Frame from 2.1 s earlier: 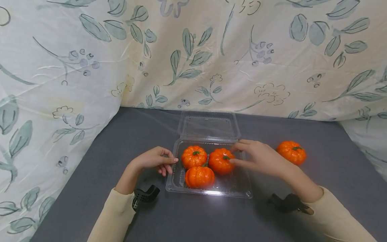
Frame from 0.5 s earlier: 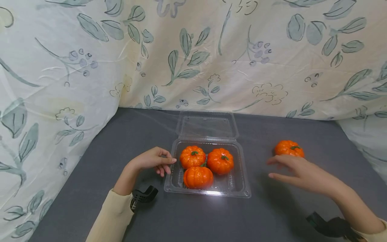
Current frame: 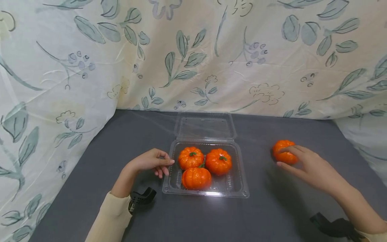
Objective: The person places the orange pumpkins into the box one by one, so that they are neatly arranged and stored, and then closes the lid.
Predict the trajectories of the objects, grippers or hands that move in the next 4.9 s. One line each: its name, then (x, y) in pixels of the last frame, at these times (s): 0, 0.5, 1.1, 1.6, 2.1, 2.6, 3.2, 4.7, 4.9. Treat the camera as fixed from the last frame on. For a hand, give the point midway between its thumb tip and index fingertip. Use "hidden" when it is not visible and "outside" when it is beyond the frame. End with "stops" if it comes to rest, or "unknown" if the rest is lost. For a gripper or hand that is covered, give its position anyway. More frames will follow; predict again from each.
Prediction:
small orange pumpkin: (285, 152) (285, 152) (285, 152) (283, 152) (284, 151) (283, 150) (284, 150) (288, 167) (290, 169)
right hand: (281, 159) (287, 151) (283, 148) (281, 149) (282, 151) (282, 150) (283, 149) (283, 165) (284, 167)

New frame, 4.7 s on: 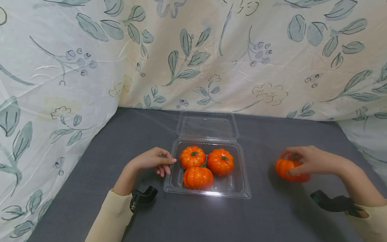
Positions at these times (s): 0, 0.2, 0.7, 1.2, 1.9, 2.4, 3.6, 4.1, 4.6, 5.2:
small orange pumpkin: (293, 169) (294, 171) (294, 172) (281, 172) (249, 168) (232, 173) (230, 183) stops
left hand: (175, 165) (175, 165) (175, 166) (175, 166) (174, 164) (174, 163) (176, 167) (175, 167) (176, 166) (173, 155)
right hand: (286, 167) (287, 168) (286, 168) (274, 169) (243, 168) (226, 171) (226, 181) (224, 183) (222, 182) (233, 156)

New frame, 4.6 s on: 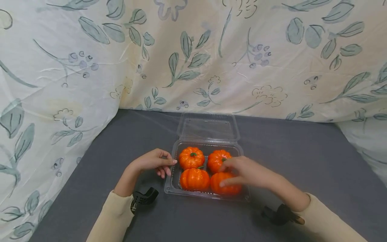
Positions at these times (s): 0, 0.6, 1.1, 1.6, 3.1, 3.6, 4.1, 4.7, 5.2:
clear plastic box with hinged lid: (208, 155) (208, 155) (208, 155) (208, 155) (209, 146) (209, 151) (210, 163) (209, 171) (208, 170)
left hand: (176, 166) (173, 155) (171, 137) (175, 126) (180, 118) (175, 129) (168, 146) (173, 175) (171, 177)
right hand: (222, 182) (233, 156) (244, 135) (243, 126) (243, 122) (254, 123) (256, 147) (252, 182) (250, 195)

